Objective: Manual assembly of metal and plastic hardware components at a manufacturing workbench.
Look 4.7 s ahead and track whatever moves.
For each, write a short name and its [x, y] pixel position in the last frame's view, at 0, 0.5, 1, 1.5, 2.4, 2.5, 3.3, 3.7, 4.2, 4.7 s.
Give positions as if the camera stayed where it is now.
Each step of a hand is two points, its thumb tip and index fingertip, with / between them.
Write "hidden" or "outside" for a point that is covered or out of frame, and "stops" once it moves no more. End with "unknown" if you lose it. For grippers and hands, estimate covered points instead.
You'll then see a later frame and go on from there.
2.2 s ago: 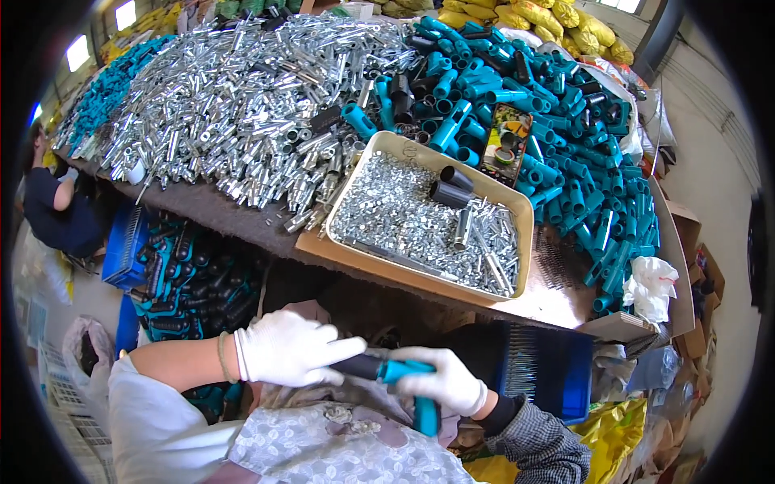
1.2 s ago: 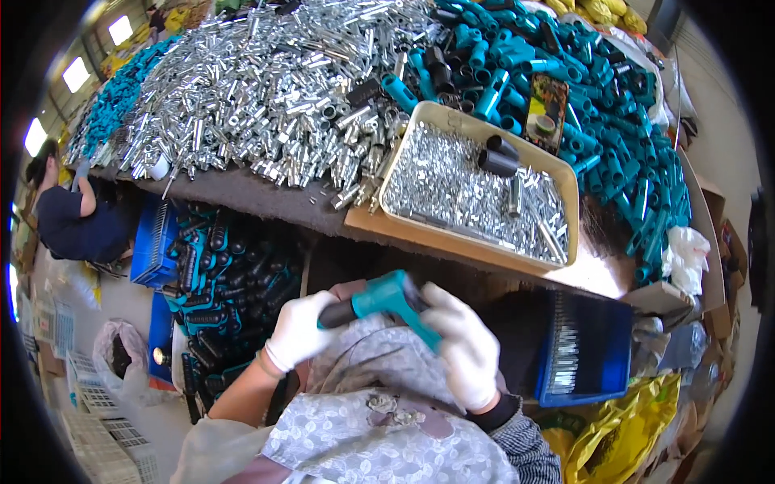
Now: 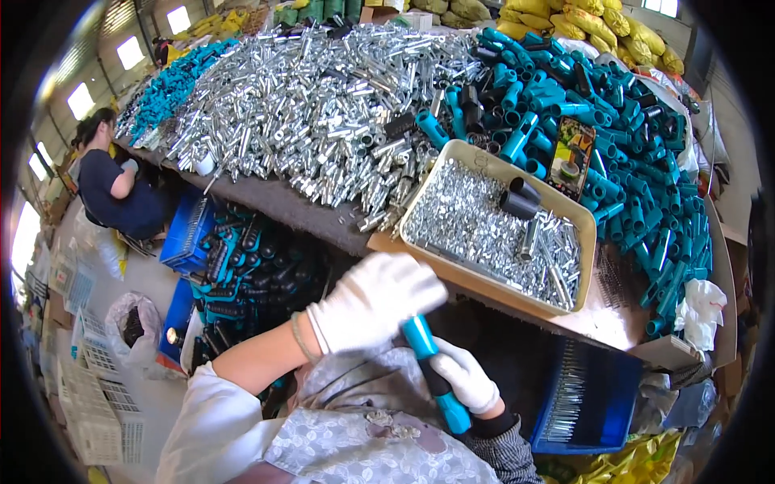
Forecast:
teal and black pistol-grip tool: [434, 373] [430, 365] [478, 378] [501, 381] [509, 384] [504, 382] [514, 385] [514, 385] [518, 385] [511, 381]
stepped metal nozzle: hidden [363, 217] [383, 289] [396, 317] [390, 347] [386, 335] [394, 331] [391, 333] [392, 332] [386, 358]
left hand: [412, 306]/[425, 290] [362, 225]/[365, 211] [395, 305]/[391, 287] [400, 331]/[405, 315] [385, 351]/[398, 340] [386, 334]/[389, 335] [392, 342]/[403, 333] [395, 354]/[403, 342] [400, 348]/[405, 322] [401, 377]/[405, 350]
right hand: [431, 359]/[413, 347] [419, 346]/[410, 317] [413, 346]/[423, 310] [420, 359]/[422, 339] [414, 373]/[418, 347] [414, 361]/[422, 338] [420, 369]/[421, 342] [420, 372]/[423, 344] [421, 371]/[428, 341] [414, 391]/[415, 364]

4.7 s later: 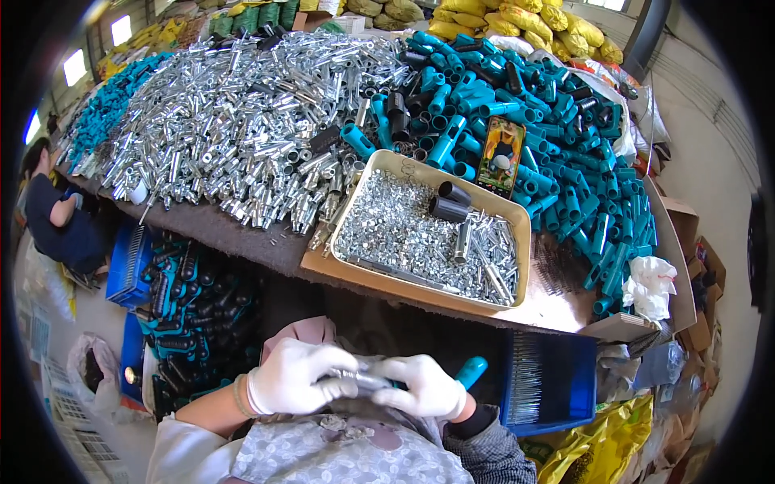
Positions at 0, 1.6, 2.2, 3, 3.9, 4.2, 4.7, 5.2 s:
teal and black pistol-grip tool: [464, 379] [365, 356] [312, 354] [166, 328] [192, 369] [208, 393] [211, 387] [211, 387]
stepped metal nozzle: [338, 374] hidden hidden [238, 321] hidden hidden hidden hidden
left hand: [357, 391]/[355, 364] [378, 359]/[373, 339] [371, 358]/[367, 349] [163, 372]/[158, 330] [194, 385]/[189, 365] [198, 399]/[196, 385] [190, 408]/[188, 404] [201, 359]/[197, 359]
right hand: [371, 401]/[368, 375] [458, 365]/[454, 361] [363, 330]/[364, 319] [410, 324]/[400, 325] [383, 336]/[377, 339] [377, 339]/[372, 342] [374, 344]/[371, 346] [334, 330]/[324, 329]

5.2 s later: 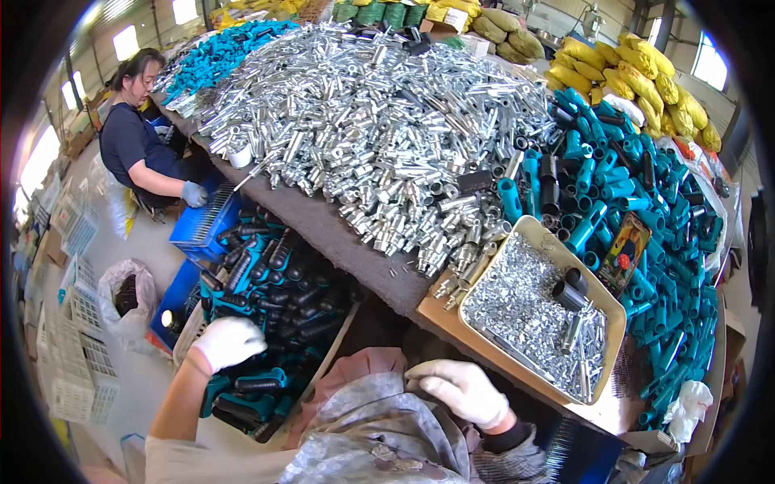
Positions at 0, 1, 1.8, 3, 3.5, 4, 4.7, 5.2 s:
metal piston rod with thin tip: [248, 178] [253, 175] [256, 175] [398, 332] [465, 380] [449, 407] [463, 378] [464, 417]
slotted metal tube: hidden [417, 176] [491, 238] [438, 382] [462, 398] [456, 403] [485, 409] [491, 436]
dark coil spring: hidden hidden hidden hidden hidden hidden [493, 429] [511, 452]
left hand: [261, 350]/[255, 347] [247, 184]/[242, 177] [226, 152]/[239, 150] [352, 267]/[377, 278] [457, 376]/[470, 370] [452, 421]/[492, 378] [456, 379]/[458, 343] [451, 428]/[471, 408]
right hand: [426, 381]/[414, 374] [430, 196]/[431, 197] [524, 250]/[520, 251] [453, 395]/[445, 391] [464, 403]/[452, 400] [546, 360]/[548, 352] [492, 439]/[496, 424] [486, 449]/[493, 431]

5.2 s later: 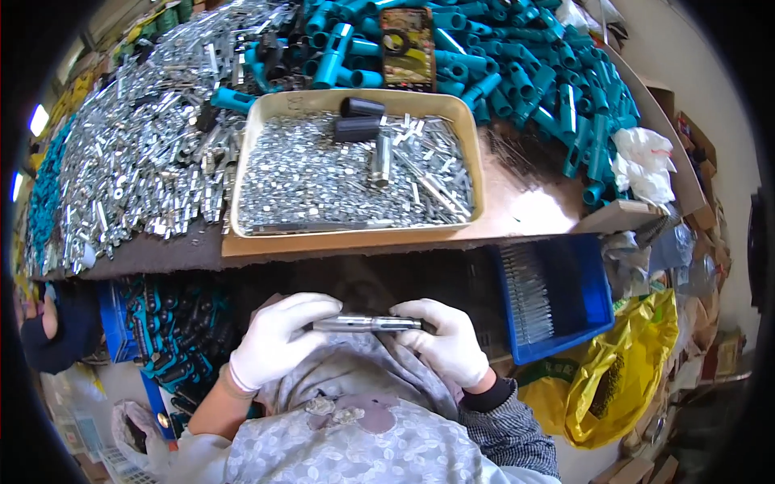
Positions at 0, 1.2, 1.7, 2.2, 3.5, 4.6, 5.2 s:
metal piston rod with thin tip: [329, 324] [331, 328] [270, 324] [256, 341] [288, 352] [279, 349] [277, 359]
slotted metal tube: [387, 323] [363, 314] [292, 287] [285, 315] [322, 334] [314, 329] [310, 338]
dark coil spring: [427, 325] [384, 305] [306, 260] [304, 298] [343, 322] [335, 317] [331, 326]
thin metal firing pin: hidden [529, 264] [335, 314] [363, 291] [351, 318] [359, 310] [361, 316]
left hand: [330, 342]/[335, 310] [348, 334]/[348, 310] [297, 327]/[280, 288] [281, 342]/[270, 312] [314, 355]/[308, 329] [305, 352]/[296, 328] [298, 360]/[290, 337]
right hand: [398, 338]/[392, 314] [523, 272]/[526, 273] [335, 318]/[328, 306] [378, 299]/[377, 293] [370, 296]/[339, 300] [383, 287]/[365, 290] [360, 324]/[354, 311]

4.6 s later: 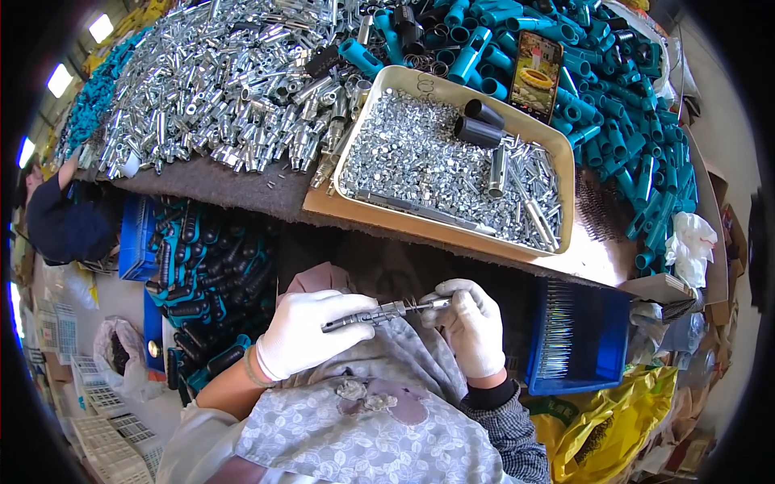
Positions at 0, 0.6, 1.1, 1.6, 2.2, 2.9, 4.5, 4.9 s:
metal piston rod with thin tip: [343, 322] [339, 332] [336, 326] [346, 327] [342, 321] [357, 320] [366, 334] hidden
slotted metal tube: [386, 312] [382, 320] [382, 316] [395, 321] [393, 311] [402, 310] [406, 331] [416, 331]
teal plastic sleeve with slot: hidden hidden hidden hidden hidden hidden [458, 330] [417, 342]
left hand: [368, 332]/[367, 306] [361, 339]/[362, 313] [362, 337]/[363, 308] [373, 340]/[376, 312] [373, 334]/[376, 305] [377, 328]/[382, 304] [391, 342]/[398, 318] [392, 367]/[404, 329]
right hand: [461, 290]/[440, 288] [432, 319]/[427, 305] [429, 319]/[429, 311] [427, 328]/[428, 313] [446, 319]/[446, 289] [425, 343]/[420, 308] [461, 359]/[454, 305] [424, 355]/[419, 316]

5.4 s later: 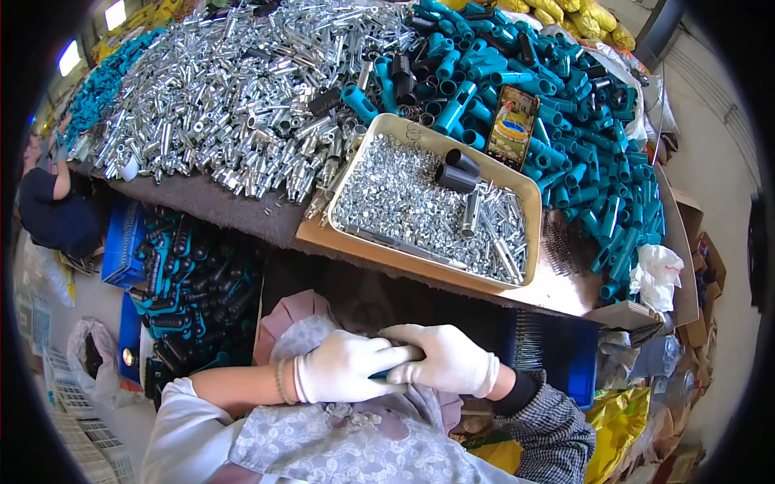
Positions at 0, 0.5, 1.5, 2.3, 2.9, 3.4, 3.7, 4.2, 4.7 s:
slotted metal tube: [404, 351] [413, 350] hidden [387, 331] [385, 331] hidden hidden hidden [390, 325]
teal plastic sleeve with slot: [385, 371] [411, 350] [390, 359] [386, 331] [382, 328] [374, 342] [369, 335] [372, 339] [384, 328]
left hand: [400, 389]/[412, 356] [395, 371]/[405, 336] [386, 374]/[390, 347] [370, 352]/[377, 314] [360, 346]/[374, 292] [367, 354]/[387, 300] [362, 348]/[379, 294] [368, 355]/[382, 304] [375, 351]/[379, 311]
right hand: [392, 376]/[385, 337] [487, 249]/[494, 253] [398, 362]/[405, 345] [409, 211]/[420, 207] [392, 298]/[393, 291] [380, 331]/[390, 324] [381, 355]/[375, 316] [385, 350]/[382, 321] [411, 318]/[411, 302]

